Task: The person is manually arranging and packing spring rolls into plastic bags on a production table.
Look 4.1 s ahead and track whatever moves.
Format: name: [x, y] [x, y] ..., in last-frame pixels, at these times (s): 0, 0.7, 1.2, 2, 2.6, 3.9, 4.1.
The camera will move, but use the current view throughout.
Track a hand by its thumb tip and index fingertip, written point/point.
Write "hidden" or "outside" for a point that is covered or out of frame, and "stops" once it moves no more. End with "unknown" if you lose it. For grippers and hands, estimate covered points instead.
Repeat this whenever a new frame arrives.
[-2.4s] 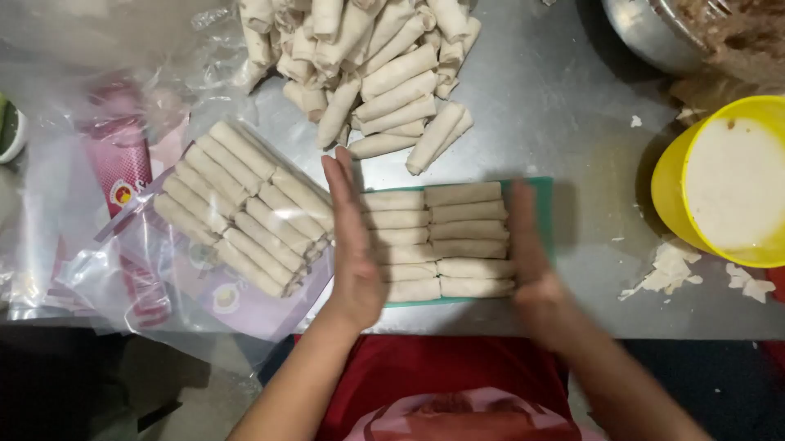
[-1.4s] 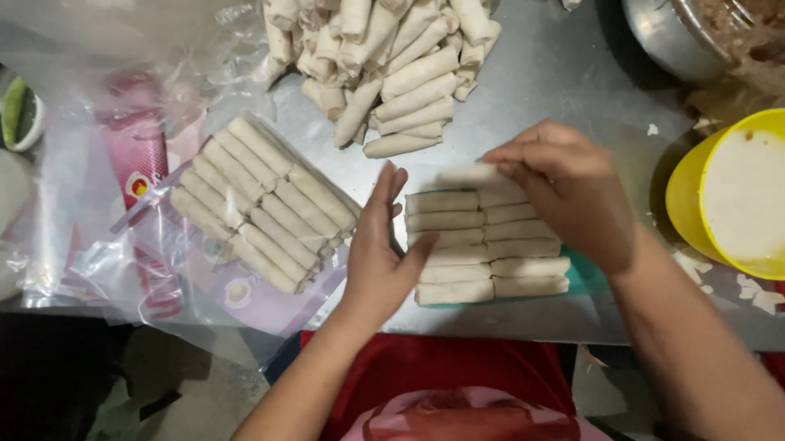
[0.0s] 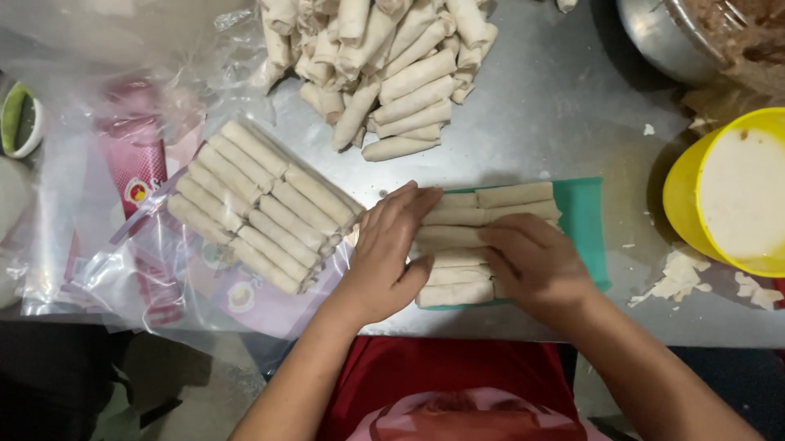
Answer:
spring roll: hidden outside [491, 103] [453, 268] [457, 261] stops
spring roll: hidden hidden hidden [528, 3] [528, 3] [539, 275] [493, 291]
left hand: [424, 256]/[438, 199] [425, 244]/[435, 202] [425, 254]/[426, 185] [386, 253]/[367, 174] [486, 286]/[456, 186] [472, 286]/[457, 198] [473, 284]/[457, 199]
right hand: [487, 239]/[482, 237] [515, 2]/outside unknown

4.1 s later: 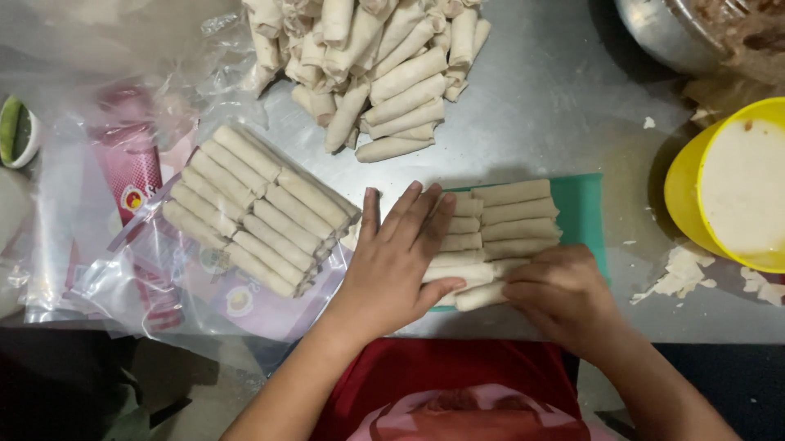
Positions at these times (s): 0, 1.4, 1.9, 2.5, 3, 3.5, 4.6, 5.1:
spring roll: hidden hidden hidden [516, 105] [486, 223] [498, 228] stops
spring roll: hidden hidden hidden [556, 96] hidden hidden [510, 197] [500, 207]
left hand: [470, 286]/[452, 200] [511, 292]/[472, 199] [509, 288]/[471, 197] [475, 309]/[453, 200] [484, 312]/[451, 196] [497, 247]/[502, 188] [484, 230]/[462, 232] [493, 236]/[498, 194]
right hand: [514, 298]/[514, 292] [550, 29]/outside unknown

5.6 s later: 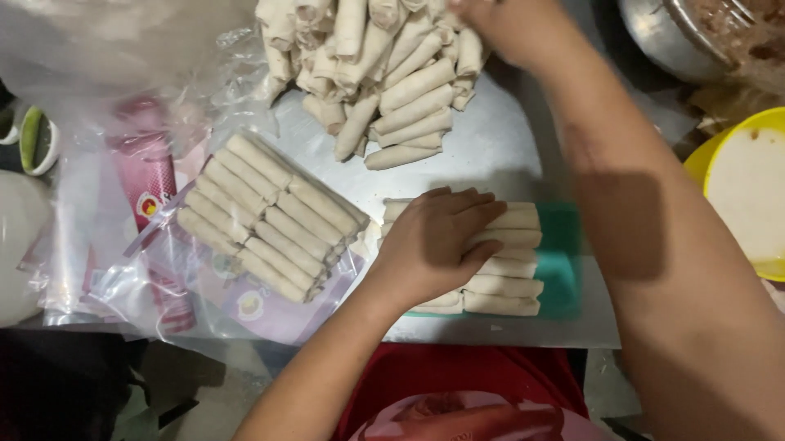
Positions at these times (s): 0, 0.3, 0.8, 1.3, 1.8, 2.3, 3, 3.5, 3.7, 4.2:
spring roll: hidden [548, 89] [502, 267] [502, 258] stops
spring roll: hidden [502, 71] [502, 71] [502, 71] [510, 39] [507, 281] [503, 275] stops
spring roll: hidden [472, 38] [472, 38] [472, 38] [518, 162] [568, 299] [496, 294] [510, 292] stops
spring roll: hidden [474, 66] [474, 66] [474, 66] [479, 65] [541, 161] [541, 161] [540, 158] [565, 194] [506, 306]
left hand: [497, 241]/[503, 207] [501, 254]/[502, 210] [492, 243]/[502, 210] [499, 269]/[505, 210] [496, 270]/[503, 211] [503, 262]/[509, 205] [501, 267]/[519, 201] [489, 333]/[518, 218] [501, 307]/[495, 304] [508, 303]/[528, 235]
right hand: outside [551, 123]/[582, 62] [540, 281]/[534, 264] [506, 84]/[482, 64] [530, 49]/[515, 40] [530, 291]/[541, 283] [523, 303]/[519, 293] [521, 183]/[544, 164] [547, 221]/[565, 201] [523, 308]/[523, 301]

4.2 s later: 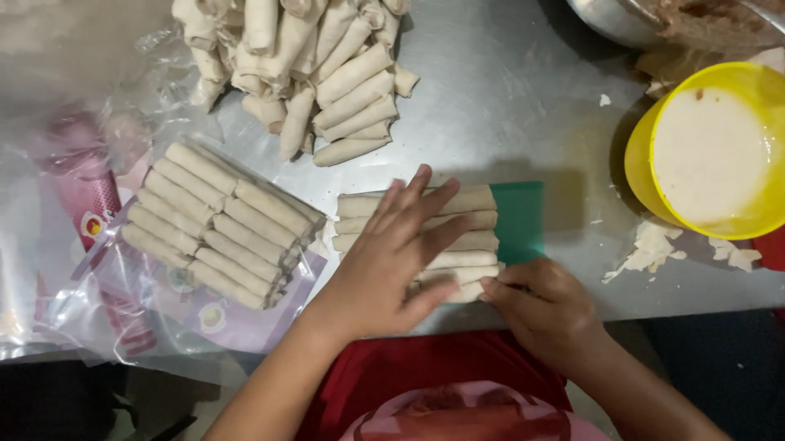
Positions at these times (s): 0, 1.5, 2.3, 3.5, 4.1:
left hand: [460, 288]/[476, 217] [450, 341]/[428, 235] [361, 331]/[366, 217] [432, 310]/[395, 205] [408, 304]/[401, 192]
right hand: [487, 291]/[486, 284] [439, 296]/[435, 248] [403, 337]/[396, 231] [425, 304]/[411, 183] [440, 287]/[412, 195]

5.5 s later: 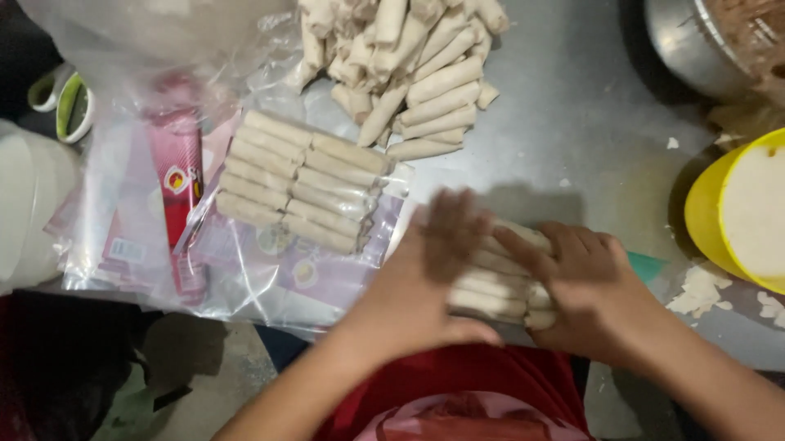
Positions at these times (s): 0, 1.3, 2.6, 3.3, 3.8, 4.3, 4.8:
green plastic sheet: [552, 284] [561, 293] [553, 294] [554, 290] [588, 305] [597, 294] [594, 282]
clear plastic bag of spring rolls: [294, 220] [294, 220] [294, 220] [336, 224] [420, 195] [404, 207] [411, 206]
neat stack of spring rolls: [527, 279] [536, 284] [529, 287] [529, 283] [567, 294] [572, 285] [569, 273]
heap of loose spring rolls: [400, 61] [404, 47] [421, 15] [426, 39] stops
left hand: [501, 339]/[487, 204] [377, 158]/[452, 176] [475, 104]/[510, 91] [385, 269]/[390, 181] [460, 224]/[452, 181] [481, 301]/[466, 274] [477, 301]/[493, 277]
right hand: [514, 337]/[501, 234] [508, 337]/[506, 240] [516, 338]/[503, 245] [514, 333]/[504, 244] [576, 358]/[554, 249] [580, 354]/[563, 237] [576, 336]/[562, 224]

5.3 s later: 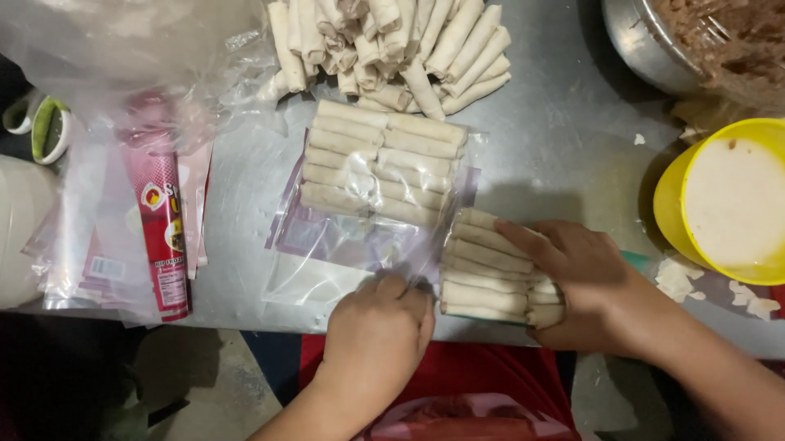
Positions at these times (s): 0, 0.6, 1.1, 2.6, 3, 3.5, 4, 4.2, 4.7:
green plastic sheet: [542, 279] [517, 285] [502, 280] [445, 281] [448, 282] [421, 282] [409, 291] [398, 287] [406, 281]
clear plastic bag of spring rolls: [372, 212] [366, 212] [360, 213] [349, 226] [355, 224] [362, 222] [348, 217] stops
neat stack of spring rolls: [522, 272] [487, 280] [466, 271] [418, 281] [422, 280] [395, 278] [380, 281] [374, 281] [379, 274]
left hand: [414, 302]/[408, 325] [397, 339]/[408, 335] [404, 338]/[407, 345] [436, 341]/[443, 330] [276, 233]/[253, 200] [296, 226]/[278, 190] [327, 263]/[301, 243] [414, 322]/[378, 310] [421, 330]/[391, 308]
right hand: [526, 341]/[499, 225] [535, 333]/[442, 235] [493, 332]/[435, 226] [424, 314]/[393, 256] [480, 341]/[426, 236] [446, 342]/[404, 232] [414, 386]/[422, 270] [438, 379]/[441, 251] [422, 337]/[441, 346]

